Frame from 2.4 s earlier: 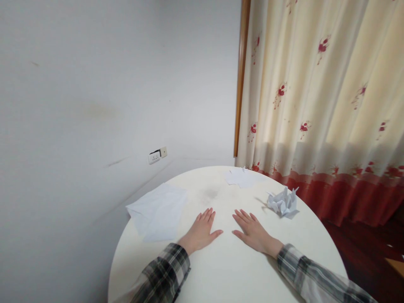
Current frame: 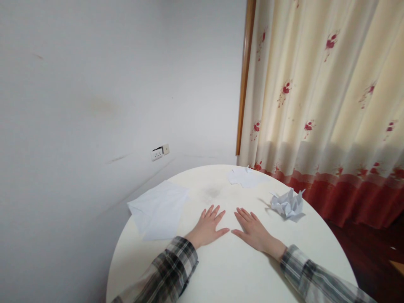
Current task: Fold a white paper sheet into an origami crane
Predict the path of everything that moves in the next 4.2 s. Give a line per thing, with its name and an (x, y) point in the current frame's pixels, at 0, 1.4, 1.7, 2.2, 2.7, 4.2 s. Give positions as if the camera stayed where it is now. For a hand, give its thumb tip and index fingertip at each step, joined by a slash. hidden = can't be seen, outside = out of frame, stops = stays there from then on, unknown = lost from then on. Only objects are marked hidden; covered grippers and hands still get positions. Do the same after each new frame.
creased white paper sheet: (161, 212) (218, 216) (219, 215) (217, 221) (228, 224) (232, 230)
right hand: (234, 232)/(235, 213) (238, 219)/(237, 216) (239, 218)/(238, 213) (240, 215)/(241, 205) (235, 227)/(232, 209) unknown

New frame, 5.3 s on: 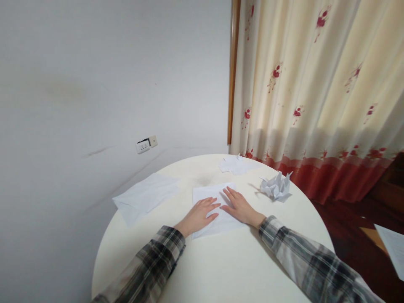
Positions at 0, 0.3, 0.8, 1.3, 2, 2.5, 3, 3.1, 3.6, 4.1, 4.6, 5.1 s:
creased white paper sheet: (220, 211) (221, 211) (219, 209) (218, 202) (218, 205) (216, 214) (213, 213) (213, 211) (218, 215) (219, 206) (217, 205) (234, 250)
left hand: (218, 215)/(222, 206) (216, 219)/(221, 209) (212, 215)/(215, 203) (203, 201)/(202, 196) (202, 205)/(203, 201) (202, 208)/(203, 201) (199, 206)/(199, 202) (198, 206)/(198, 202) (198, 209)/(199, 207) (194, 193)/(199, 195) (195, 198)/(194, 202) (213, 213)/(209, 216)
right hand: (224, 208)/(224, 191) (233, 199)/(237, 189) (231, 204)/(234, 187) (235, 200)/(235, 190) (235, 201)/(232, 196) (234, 201)/(231, 196) (230, 208)/(228, 200) (231, 208)/(228, 200) (234, 205)/(234, 203) (238, 202)/(236, 197) (243, 193)/(234, 194) (224, 208)/(222, 205)

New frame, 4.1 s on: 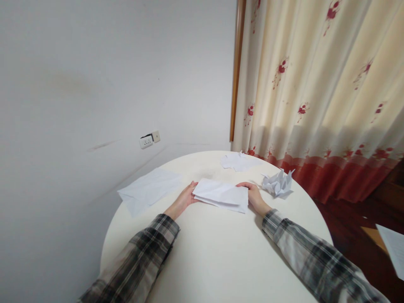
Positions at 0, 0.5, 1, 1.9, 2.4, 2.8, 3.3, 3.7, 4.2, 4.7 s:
creased white paper sheet: (221, 195) (219, 194) (235, 235) (223, 230) stops
left hand: (196, 182)/(201, 184) (198, 186)/(197, 191) (215, 200)/(211, 204) (213, 195)/(207, 190) (213, 196)/(208, 190) (213, 197)/(209, 191) (213, 198)/(210, 190) (210, 199)/(213, 191) (207, 201)/(222, 198) (215, 201)/(221, 200)
right hand: (240, 191)/(238, 187) (245, 182)/(236, 183) (226, 196)/(224, 194) (226, 197)/(228, 192) (226, 197)/(228, 190) (226, 198)/(229, 191) (226, 198)/(228, 190) (227, 196)/(227, 190) (231, 190)/(232, 182) (224, 199)/(220, 194)

